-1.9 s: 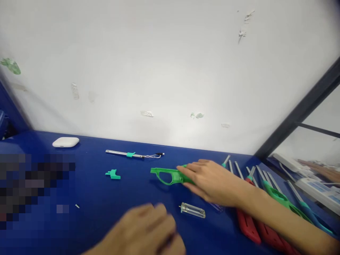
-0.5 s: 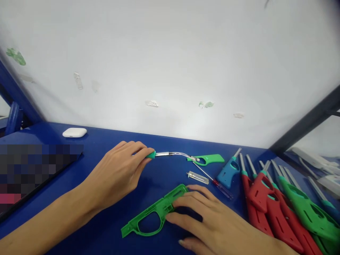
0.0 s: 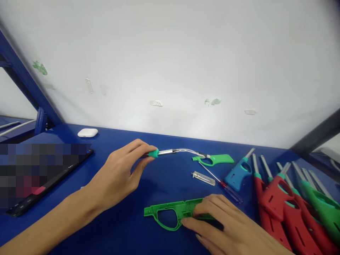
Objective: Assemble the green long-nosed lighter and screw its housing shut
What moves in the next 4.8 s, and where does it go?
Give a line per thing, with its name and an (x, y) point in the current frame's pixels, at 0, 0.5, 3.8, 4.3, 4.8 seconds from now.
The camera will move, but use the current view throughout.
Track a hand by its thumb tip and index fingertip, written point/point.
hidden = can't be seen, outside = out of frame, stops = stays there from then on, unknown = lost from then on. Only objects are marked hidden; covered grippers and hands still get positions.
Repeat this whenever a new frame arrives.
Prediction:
metal nozzle tube with teal collar and wires: (157, 153) (134, 210) (179, 245) (174, 235) (142, 229)
left hand: (151, 157)/(158, 153) (115, 229)/(126, 203) unknown
right hand: (201, 230)/(180, 222) (207, 232)/(179, 221) (211, 237)/(201, 248) (224, 235)/(200, 237) (198, 219)/(174, 222)

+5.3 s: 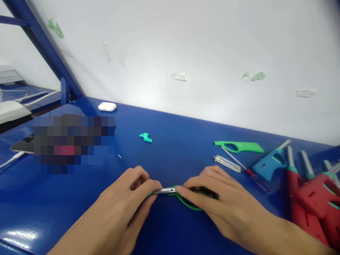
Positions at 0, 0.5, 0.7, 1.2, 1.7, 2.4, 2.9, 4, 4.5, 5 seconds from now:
metal nozzle tube with teal collar and wires: (155, 192) (157, 190) (159, 190) (169, 194) (166, 188) (159, 187) (159, 186) (153, 181) stops
left hand: (152, 192)/(161, 192) (153, 193)/(160, 195) (154, 192)/(164, 192) (158, 196)/(174, 192) (155, 193)/(171, 186) (155, 188)/(167, 185) (153, 190)/(163, 196) (145, 183)/(155, 184) stops
right hand: (201, 190)/(177, 194) (199, 198)/(175, 194) (197, 194)/(179, 193) (198, 189)/(191, 192) (202, 191)/(188, 191) (198, 193)/(178, 191) (196, 197)/(180, 186) (215, 187)/(206, 185) (235, 194)/(210, 192) (233, 189)/(211, 192)

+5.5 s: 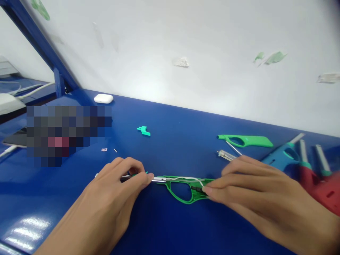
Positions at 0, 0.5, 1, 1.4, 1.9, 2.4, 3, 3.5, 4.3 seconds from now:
metal nozzle tube with teal collar and wires: (149, 178) (148, 178) (144, 180) (144, 179) (145, 179) (146, 179) (141, 187) (141, 187) (143, 186)
small teal plastic trigger: (143, 131) (143, 131) (143, 131) (159, 151) (196, 197) (187, 196) (193, 198) (189, 189) (202, 207)
left hand: (138, 181)/(149, 184) (137, 180)/(150, 181) (126, 146)/(135, 138) (145, 135)/(150, 139) (179, 205)/(184, 215) (178, 192)/(184, 184) (176, 194)/(188, 186) (174, 201)/(197, 191) (189, 206)/(199, 206)
right hand: (222, 193)/(207, 198) (213, 199)/(209, 195) (213, 198)/(208, 196) (212, 193)/(209, 195) (215, 187)/(210, 195) (211, 191)/(213, 199) (213, 184)/(214, 198) (212, 186)/(219, 198) (213, 185)/(213, 200)

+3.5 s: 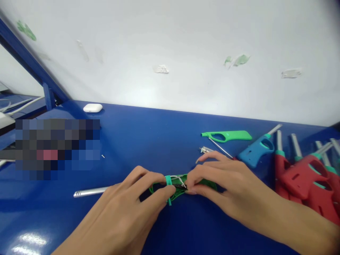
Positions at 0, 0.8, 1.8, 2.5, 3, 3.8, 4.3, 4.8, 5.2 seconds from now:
open green lighter housing half: (178, 186) (178, 186) (178, 186) (175, 184) (175, 184) (174, 188) (172, 191) stops
metal nozzle tube with teal collar and wires: (123, 188) (126, 187) (123, 188) (125, 182) (125, 182) (120, 189) (118, 189) (116, 191) (120, 185)
small teal plastic trigger: (169, 186) (179, 201) (171, 189) (169, 191) (171, 195) (169, 196) (168, 192) (166, 190) (165, 188)
left hand: (156, 199)/(178, 187) (169, 202)/(178, 201) (147, 196)/(173, 187) (159, 199)/(171, 193) (155, 202)/(170, 193) (154, 193)/(168, 192) (148, 188)/(168, 187) (147, 186)/(167, 184) (145, 184)/(156, 184)
right hand: (191, 181)/(194, 191) (191, 180)/(191, 194) (191, 183)/(190, 196) (194, 189)/(194, 207) (199, 185)/(196, 213) (196, 187)/(193, 212) (188, 189)/(185, 204) (189, 190)/(182, 202) (190, 188)/(183, 201)

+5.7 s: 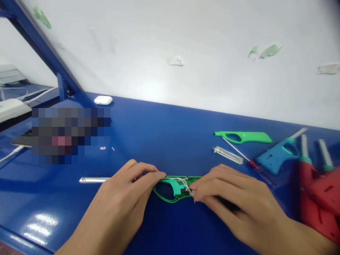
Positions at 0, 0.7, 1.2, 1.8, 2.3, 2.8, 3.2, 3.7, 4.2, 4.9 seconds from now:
left hand: (150, 177)/(166, 179) (153, 177)/(163, 180) (156, 180)/(166, 183) (159, 178)/(165, 182) (157, 180)/(167, 182) (166, 192)/(178, 185) (163, 189)/(176, 185) (162, 187)/(174, 185) (161, 189)/(174, 184) (160, 193)/(175, 182)
right hand: (204, 189)/(196, 201) (204, 189)/(196, 201) (205, 188)/(196, 202) (206, 188)/(195, 202) (205, 188)/(195, 201) (205, 186)/(194, 198) (207, 185)/(190, 195) (212, 187)/(189, 194) (206, 186)/(189, 201) (208, 186)/(193, 207)

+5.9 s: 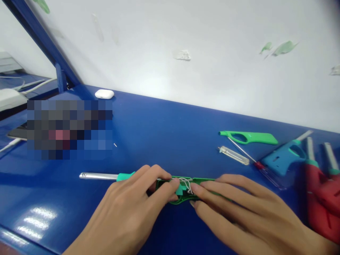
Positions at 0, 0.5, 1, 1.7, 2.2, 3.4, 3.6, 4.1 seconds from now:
open green lighter housing half: (183, 190) (183, 190) (186, 190) (197, 196) (200, 197) stops
metal nozzle tube with teal collar and wires: (130, 178) (130, 178) (138, 177) (142, 191) stops
small teal plastic trigger: (180, 189) (180, 189) (179, 187) (188, 193) (193, 197) stops
left hand: (170, 195)/(182, 189) (173, 180)/(170, 184) (149, 176)/(162, 174) (155, 187)/(164, 197) (157, 189)/(165, 197) (161, 195)/(189, 193) (159, 193)/(189, 193) (161, 196)/(186, 195)

